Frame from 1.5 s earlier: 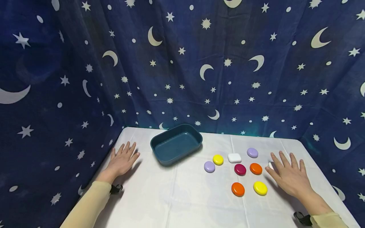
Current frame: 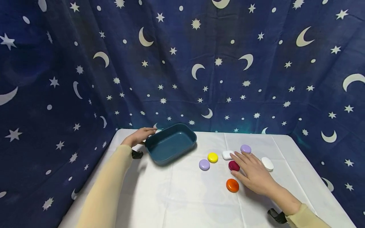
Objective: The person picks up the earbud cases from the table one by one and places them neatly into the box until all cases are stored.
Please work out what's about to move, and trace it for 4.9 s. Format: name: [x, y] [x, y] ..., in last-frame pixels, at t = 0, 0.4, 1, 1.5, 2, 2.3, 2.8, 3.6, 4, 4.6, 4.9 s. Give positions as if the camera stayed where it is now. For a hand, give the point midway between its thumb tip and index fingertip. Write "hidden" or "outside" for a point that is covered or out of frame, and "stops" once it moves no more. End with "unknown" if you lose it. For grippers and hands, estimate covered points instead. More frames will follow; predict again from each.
dark teal plastic box: [171, 144] [170, 144] [171, 150] [172, 160] [173, 167] stops
left hand: [157, 131] [157, 133] [155, 143] [154, 159] [153, 161] [156, 155] [157, 155] [157, 158] stops
right hand: [233, 164] [221, 176] [221, 178] [227, 174] [244, 168] [259, 161] [274, 161] [271, 164] [271, 165] [273, 166] [275, 164]

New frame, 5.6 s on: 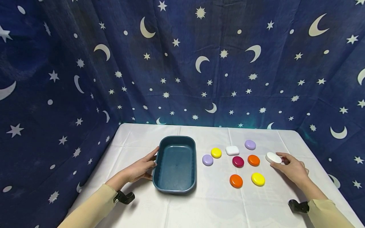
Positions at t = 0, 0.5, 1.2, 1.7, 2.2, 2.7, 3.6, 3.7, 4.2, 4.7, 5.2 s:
white oval earbud case: [274, 158] [274, 158] [270, 154] [238, 146] [205, 147] [183, 155] [180, 164] stops
right hand: [278, 160] [277, 160] [273, 155] [240, 147] [207, 149] [185, 158] [183, 158] [186, 155] [213, 145] [241, 145] [255, 154]

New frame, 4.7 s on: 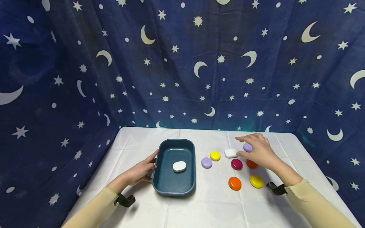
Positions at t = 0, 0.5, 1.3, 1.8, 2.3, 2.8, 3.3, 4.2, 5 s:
round orange earbud case: [252, 164] [252, 164] [252, 164] [252, 162] [251, 162] [252, 162] [238, 152] [181, 150] [166, 165]
right hand: [239, 147] [252, 156] [254, 163] [253, 164] [253, 164] [252, 164] [238, 153] [182, 153] [165, 167]

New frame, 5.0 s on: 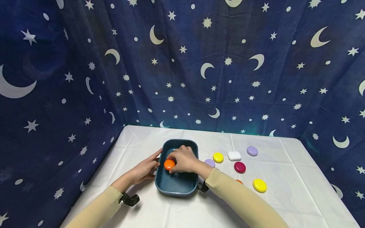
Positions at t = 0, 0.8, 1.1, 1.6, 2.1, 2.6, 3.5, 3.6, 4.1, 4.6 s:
right hand: [169, 167] [182, 157] [200, 152] [223, 148] [242, 143] [254, 146] [254, 151] stops

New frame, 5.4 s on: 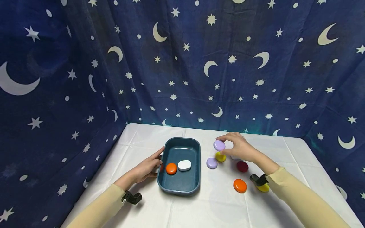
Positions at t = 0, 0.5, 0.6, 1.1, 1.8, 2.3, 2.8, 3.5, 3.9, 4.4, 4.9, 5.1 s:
round lavender earbud case: [219, 146] [199, 155] [195, 158] [189, 172] stops
right hand: [220, 147] [199, 157] [196, 161] [191, 176] [195, 164] [210, 153] [239, 153] [262, 170] [263, 181] [263, 186] stops

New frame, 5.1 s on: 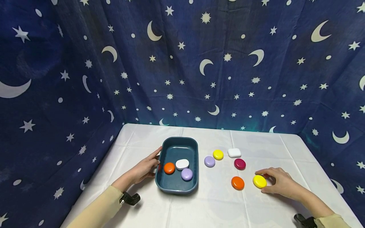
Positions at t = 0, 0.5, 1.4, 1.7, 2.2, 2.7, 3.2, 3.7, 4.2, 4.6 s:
round yellow earbud case: [259, 181] [259, 181] [245, 163] [226, 153] [198, 149] [189, 150] [189, 153] [188, 155] stops
right hand: [260, 183] [260, 184] [246, 165] [226, 155] [199, 150] [189, 152] [190, 153] [196, 148] [211, 146] [224, 150]

